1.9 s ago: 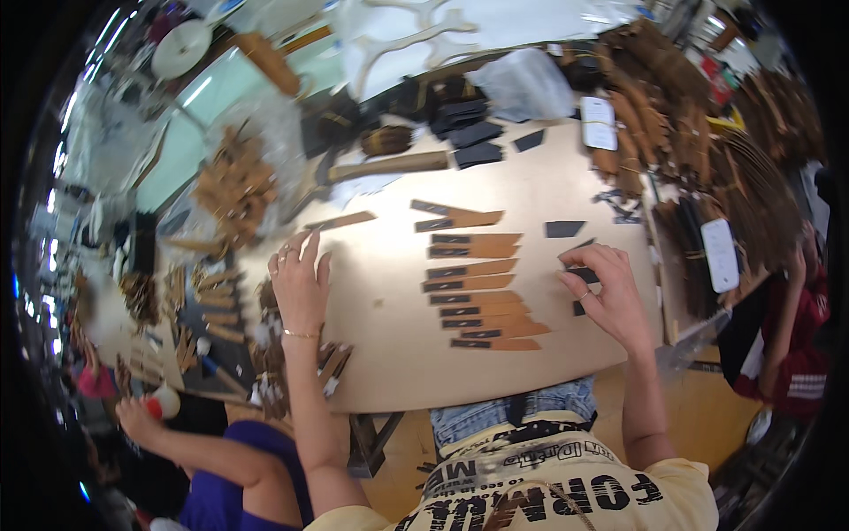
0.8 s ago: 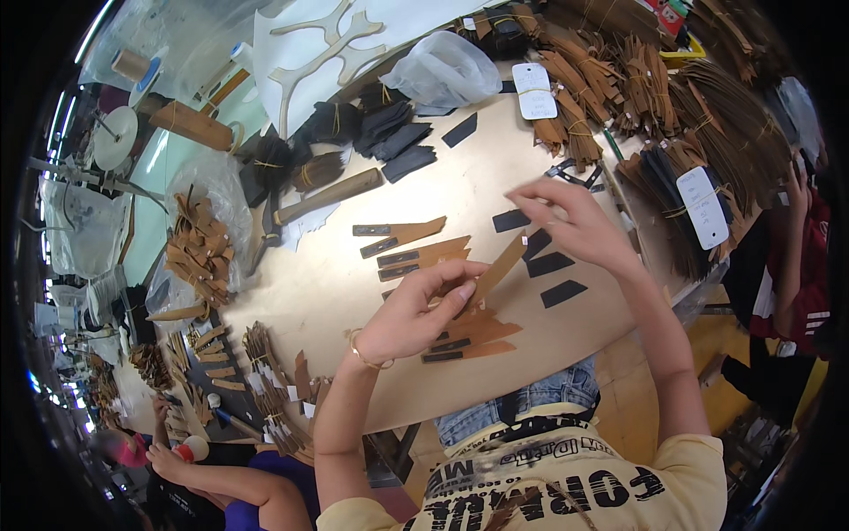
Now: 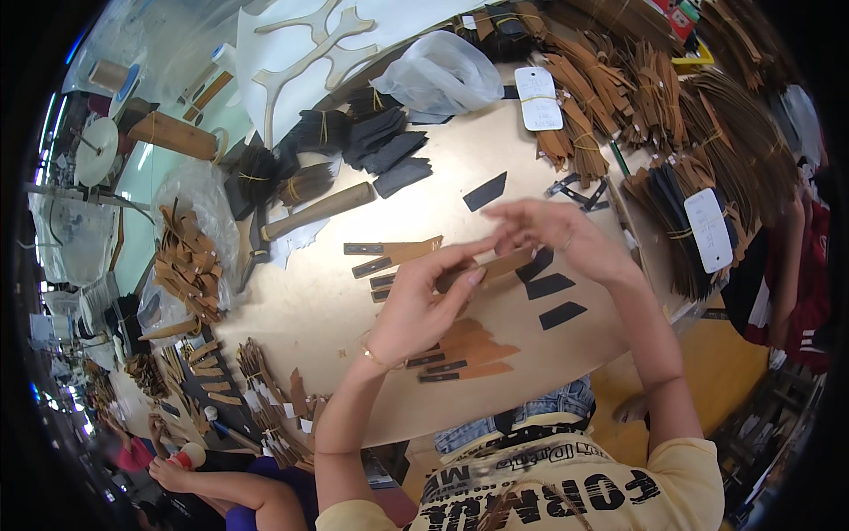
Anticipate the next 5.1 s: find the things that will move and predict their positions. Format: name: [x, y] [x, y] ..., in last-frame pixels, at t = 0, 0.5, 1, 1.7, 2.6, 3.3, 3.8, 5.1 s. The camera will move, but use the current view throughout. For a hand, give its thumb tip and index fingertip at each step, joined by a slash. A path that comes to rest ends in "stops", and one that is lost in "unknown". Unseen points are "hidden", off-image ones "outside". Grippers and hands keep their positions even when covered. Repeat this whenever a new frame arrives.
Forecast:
brown leather strip: [494, 268] [477, 210] [482, 202] [482, 204] [481, 205] [487, 200] [486, 201] [477, 197]
left hand: [475, 276]/[487, 251] [455, 226]/[455, 208] [455, 225]/[461, 214] [454, 227]/[461, 216] [452, 235]/[469, 212] [456, 237]/[472, 217] [456, 237]/[471, 216] [459, 201]/[456, 194]
right hand: [529, 213]/[493, 207] [499, 201]/[490, 190] [496, 200]/[490, 167] [494, 198]/[494, 163] [497, 202]/[495, 166] [513, 188]/[524, 145] [515, 189]/[529, 151] [483, 189]/[487, 180]

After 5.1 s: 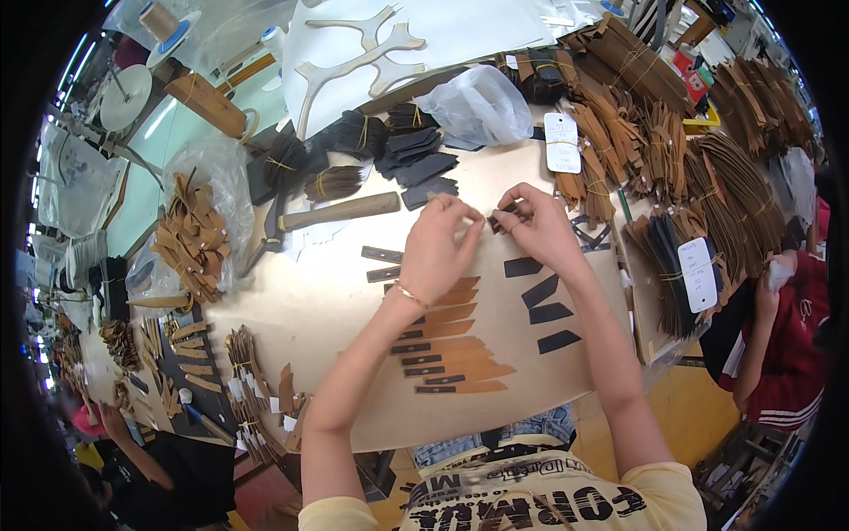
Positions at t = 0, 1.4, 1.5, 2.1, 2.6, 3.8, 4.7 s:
brown leather strip: [494, 223] [508, 215] [509, 214] [494, 216] stops
small white paper square: hidden [337, 226] [334, 227] [490, 233] [478, 228] [476, 215] [474, 210]
left hand: [479, 223]/[477, 217] [332, 238]/[332, 239] [331, 238]/[332, 241] [463, 238]/[471, 231] [448, 237]/[456, 224] [446, 220]/[452, 210] [451, 202]/[461, 178]
right hand: [499, 217]/[504, 209] [513, 199]/[517, 194] [514, 198]/[517, 194] [497, 211]/[499, 205] [498, 209]/[499, 203] [496, 253]/[489, 234] [502, 254]/[489, 222]

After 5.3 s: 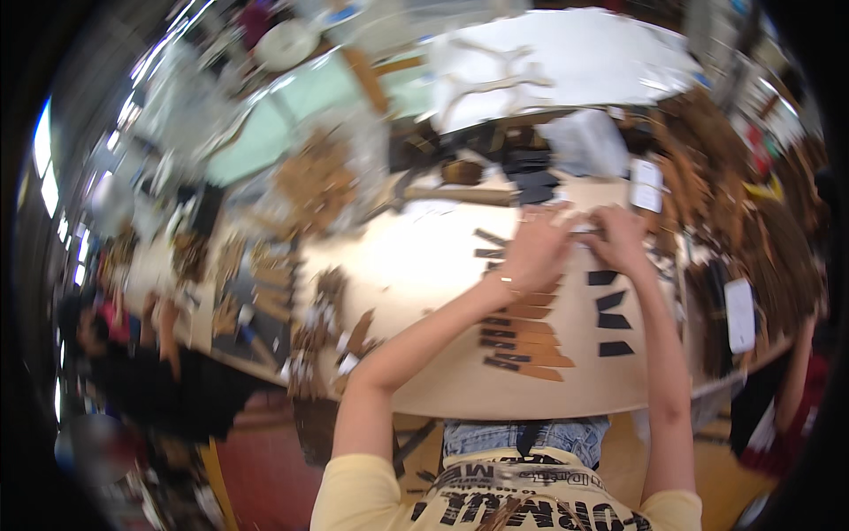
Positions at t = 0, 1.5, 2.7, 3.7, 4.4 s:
brown leather strip: [584, 234] [389, 351] [376, 360] stops
small white paper square: [581, 226] [569, 210] [575, 221] stops
left hand: [570, 245]/[580, 215] [383, 317]/[377, 302] [469, 247]/[492, 230] [508, 373]/[527, 357] [505, 281]/[512, 261]
right hand: [584, 238]/[592, 218] [573, 234]/[571, 222] [539, 269]/[538, 258] [532, 391]/[519, 380] [538, 257]/[544, 247]

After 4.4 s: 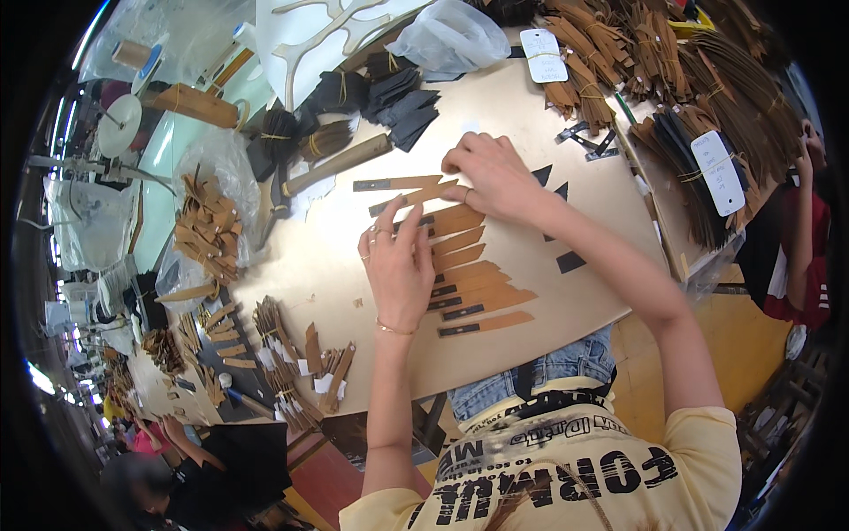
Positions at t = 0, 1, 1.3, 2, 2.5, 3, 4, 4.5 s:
brown leather strip with black tip: [415, 198] [566, 290] [575, 297] [563, 266] [564, 265] [564, 265] [570, 262] [559, 281]
left hand: [421, 233]/[419, 208] [548, 310]/[544, 304] [550, 317]/[550, 306] [528, 279]/[534, 273] [523, 284]/[539, 271] [525, 283]/[540, 270] [525, 298]/[554, 268] [527, 302]/[550, 264]
right hand: [448, 189]/[452, 174] [601, 297]/[589, 235] [593, 289]/[601, 250] [582, 266]/[592, 235] [582, 260]/[596, 233] [583, 258]/[599, 238] [584, 258]/[605, 242] [572, 301]/[571, 279]

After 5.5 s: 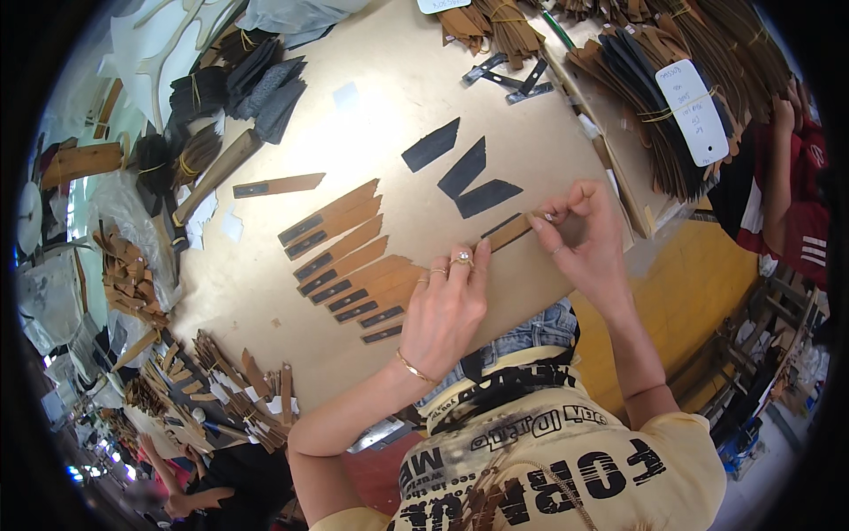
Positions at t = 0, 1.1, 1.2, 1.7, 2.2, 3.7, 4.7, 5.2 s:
small white paper square: [345, 96] [345, 96] [345, 96] [345, 96] [345, 96] [345, 97] [453, 221] [505, 238]
black angled fabric patch: [500, 226] [518, 237] [514, 237] [524, 226] [524, 228] [525, 226] [518, 220] [533, 214]
left hand: [457, 287]/[478, 240] [483, 258]/[477, 229] [484, 257]/[481, 236] [492, 275]/[510, 241] [483, 281]/[496, 250] [351, 108]/[340, 81] [441, 204]/[437, 198] [495, 235]/[491, 221]
right hand: [538, 220]/[565, 204] [504, 253]/[498, 221] [509, 243]/[503, 216] [530, 223]/[525, 195] [530, 219]/[534, 184] [522, 228]/[527, 177] [516, 226]/[524, 162] [521, 228]/[534, 160]

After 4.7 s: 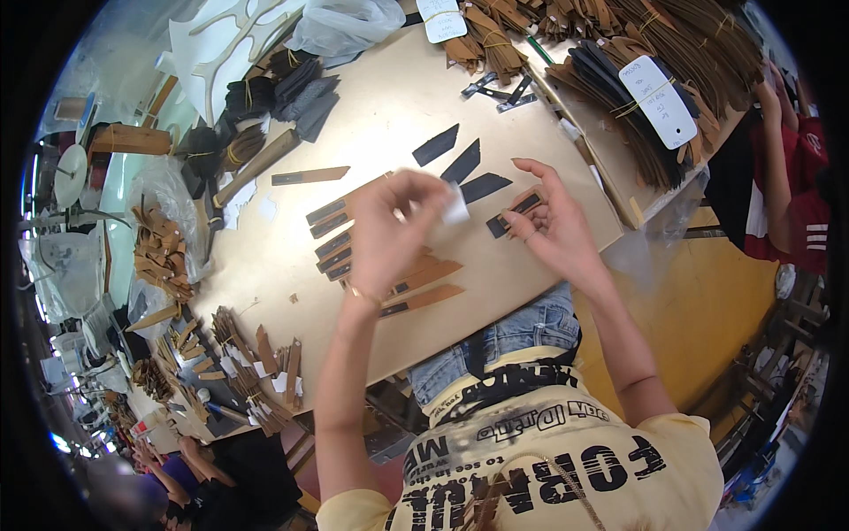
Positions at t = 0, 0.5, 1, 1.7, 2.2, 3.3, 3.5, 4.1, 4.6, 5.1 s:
small white paper square: [452, 206] [500, 227] [500, 232] [486, 223] hidden hidden hidden hidden hidden hidden
brown leather strip with black tip: [504, 223] [514, 221] [508, 231] [514, 217] [522, 224] hidden hidden hidden hidden hidden
brown leather strip with black tip: [415, 301] [415, 301] [415, 301] [415, 301] [415, 301] [415, 301] [415, 301] [415, 301] [435, 311] [406, 255]
left hand: [443, 194]/[441, 190] [493, 226]/[489, 216] [493, 224]/[491, 219] [480, 267]/[494, 230] [503, 247]/[499, 214] [250, 295]/[244, 287] [245, 227]/[238, 223] [292, 286]/[282, 274] [439, 319]/[433, 295] [406, 274]/[424, 266]
right hand: [512, 219]/[517, 163] [516, 221]/[526, 162] [517, 241]/[517, 180] [519, 257]/[496, 212] [541, 216]/[551, 208] [503, 215]/[499, 199] [526, 216]/[524, 200] [482, 288]/[478, 269] [468, 299]/[462, 284] [473, 166]/[467, 141]

